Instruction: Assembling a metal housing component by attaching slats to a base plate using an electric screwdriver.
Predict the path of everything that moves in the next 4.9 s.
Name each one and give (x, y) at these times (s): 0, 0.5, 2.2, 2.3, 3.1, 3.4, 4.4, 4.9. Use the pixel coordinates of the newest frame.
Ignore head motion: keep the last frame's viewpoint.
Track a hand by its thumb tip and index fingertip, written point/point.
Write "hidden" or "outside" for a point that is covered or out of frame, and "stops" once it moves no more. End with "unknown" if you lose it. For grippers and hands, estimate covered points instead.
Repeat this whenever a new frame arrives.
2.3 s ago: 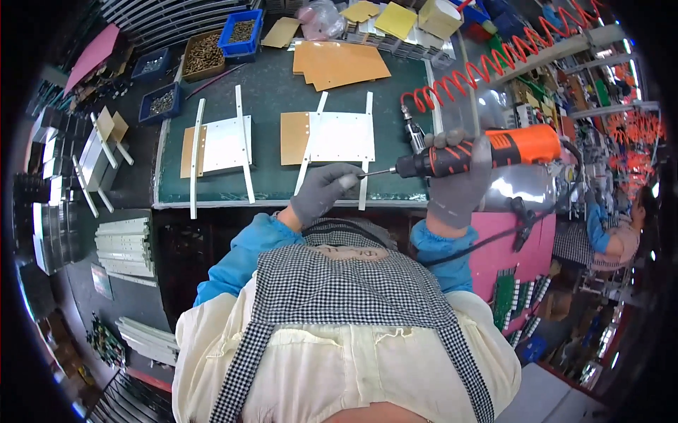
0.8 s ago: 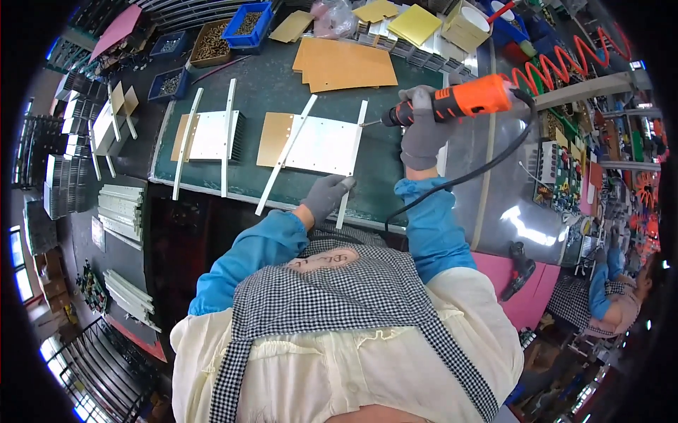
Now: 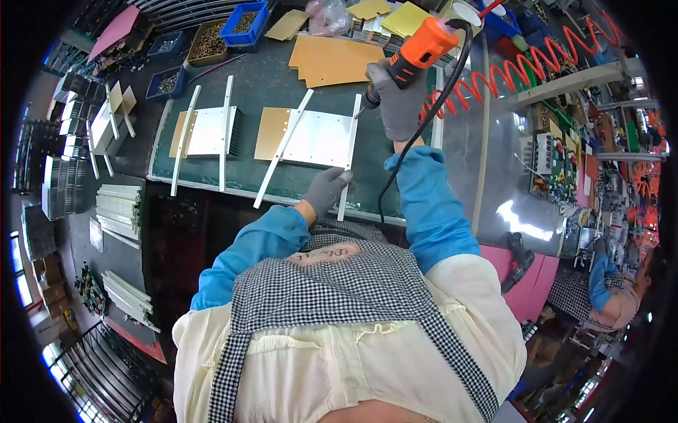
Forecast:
orange electric screwdriver: (408, 61) (385, 77) (431, 75) (424, 82) (404, 109) (420, 118) (398, 128) (395, 121)
left hand: (350, 173)/(353, 177) (349, 175)/(349, 178) (311, 177)/(316, 163) (308, 175)/(316, 163) (302, 167)/(317, 164) (308, 159)/(321, 176) (326, 188)/(333, 184) (309, 166)/(319, 176)
right hand: (371, 68)/(384, 65) (350, 92)/(360, 82) (412, 75)/(410, 37) (405, 81)/(404, 43) (386, 108)/(396, 73) (410, 106)/(419, 89) (347, 151)/(367, 107) (354, 143)/(375, 97)

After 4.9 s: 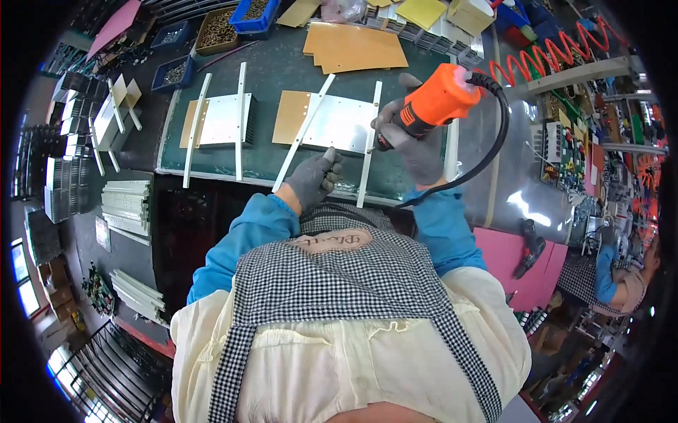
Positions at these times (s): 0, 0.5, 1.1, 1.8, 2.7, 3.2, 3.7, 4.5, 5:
orange electric screwdriver: (426, 107) (447, 108) (421, 95) (390, 45) (371, 37) (310, 20) (322, 18) (313, 8) (311, 21)
left hand: (330, 153)/(340, 163) (324, 153)/(336, 150) (310, 148)/(323, 154) (302, 148)/(300, 157) (306, 149)/(311, 155) (304, 148)/(314, 151) (299, 150)/(307, 150) stops
right hand: (386, 128)/(405, 83) (428, 104)/(438, 67) (403, 84)/(415, 63) (357, 43)/(365, 40) (336, 39)/(363, 17) (277, 56)/(291, 44) (280, 51)/(300, 36) (279, 39)/(302, 19) (274, 51)/(296, 25)

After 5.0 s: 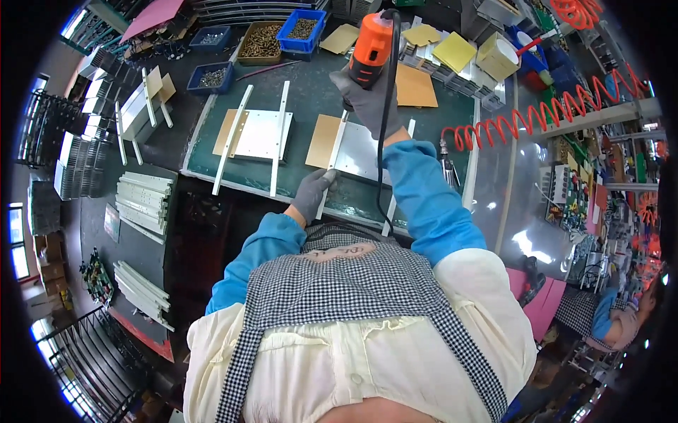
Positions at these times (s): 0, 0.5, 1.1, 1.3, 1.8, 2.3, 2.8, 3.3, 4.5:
orange electric screwdriver: (369, 56) (370, 48) (361, 51) (361, 52) (367, 52) (365, 52) (391, 51) (396, 97) (377, 115)
left hand: (332, 172)/(339, 176) (334, 171)/(340, 176) (333, 173)/(339, 176) (334, 173)/(341, 177) (322, 166)/(329, 169) (322, 164)/(326, 168) (302, 178)/(307, 170) (302, 164)/(314, 170) (330, 183)/(330, 186)
right hand: (332, 79)/(352, 57) (334, 72)/(355, 52) (329, 74)/(346, 64) (325, 77)/(345, 56) (333, 71)/(350, 59) (331, 72)/(348, 60) (351, 69)/(352, 57) (375, 98)/(372, 73) (335, 139)/(345, 107)

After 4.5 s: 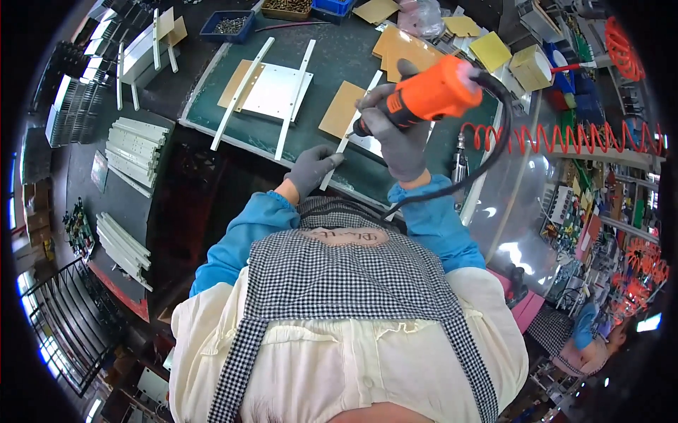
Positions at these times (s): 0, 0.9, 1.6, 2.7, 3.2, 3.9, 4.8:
orange electric screwdriver: (418, 98) (403, 84) (443, 58) (436, 52) (395, 29) (424, 28) (445, 108)
left hand: (340, 157)/(338, 159) (337, 123)/(338, 128) (327, 132)/(329, 134) (323, 143)/(325, 136) (324, 142)/(328, 137) (318, 142)/(323, 136) (310, 144)/(321, 150)
right hand: (368, 113)/(385, 81) (347, 112)/(369, 67) (410, 52)/(423, 48) (389, 53)/(406, 45) (352, 52)/(369, 39) (386, 36)/(401, 24) (435, 98)/(416, 91)

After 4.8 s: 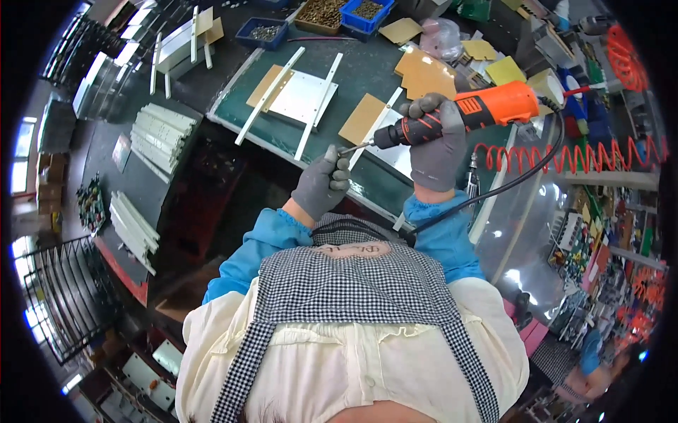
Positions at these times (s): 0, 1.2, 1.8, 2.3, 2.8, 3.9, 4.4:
orange electric screwdriver: (458, 116) (392, 38) (361, 17) (352, 21) (331, 13) (292, 0) outside
white slat: (267, 94) (283, 99) (281, 103) (279, 104) (279, 105) (261, 102) (264, 100)
left hand: (331, 146)/(341, 153) (271, 112)/(278, 128) (267, 120)/(277, 127) (265, 121)/(277, 124) (265, 122)/(277, 124) (255, 112)/(265, 114) (258, 112)/(267, 114)
right hand: (448, 106)/(432, 100) (374, 27)/(371, 25) (331, 13)/(339, 6) (318, 20)/(351, 5) (292, 25)/(314, 5) (254, 22)/outside (246, 18)/(265, 6)

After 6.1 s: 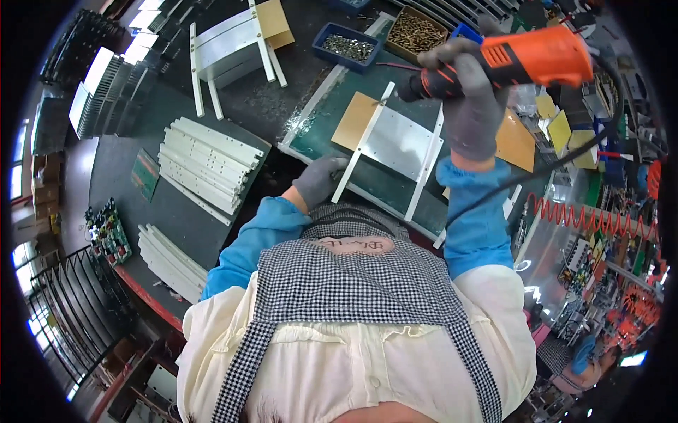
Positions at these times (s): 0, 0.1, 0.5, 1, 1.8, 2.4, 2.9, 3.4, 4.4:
orange electric screwdriver: (493, 67) (479, 84) (423, 101) (427, 108) (453, 135) (415, 112) (460, 104) (467, 81) (448, 52)
left hand: (346, 169)/(352, 165) (323, 162)/(333, 153) (298, 145)/(313, 154) (317, 150)/(326, 150) (356, 176)/(353, 177) (355, 125)/(351, 135) (351, 122)/(349, 131) (342, 133)/(342, 141) (305, 138)/(309, 139)
right hand: (456, 59)/(457, 31) (454, 77)/(463, 43) (401, 94)/(413, 62) (419, 93)/(424, 77) (406, 125)/(446, 99) (359, 131)/(386, 90) (401, 105)/(426, 66) (428, 69)/(461, 51) (413, 58)/(436, 36)

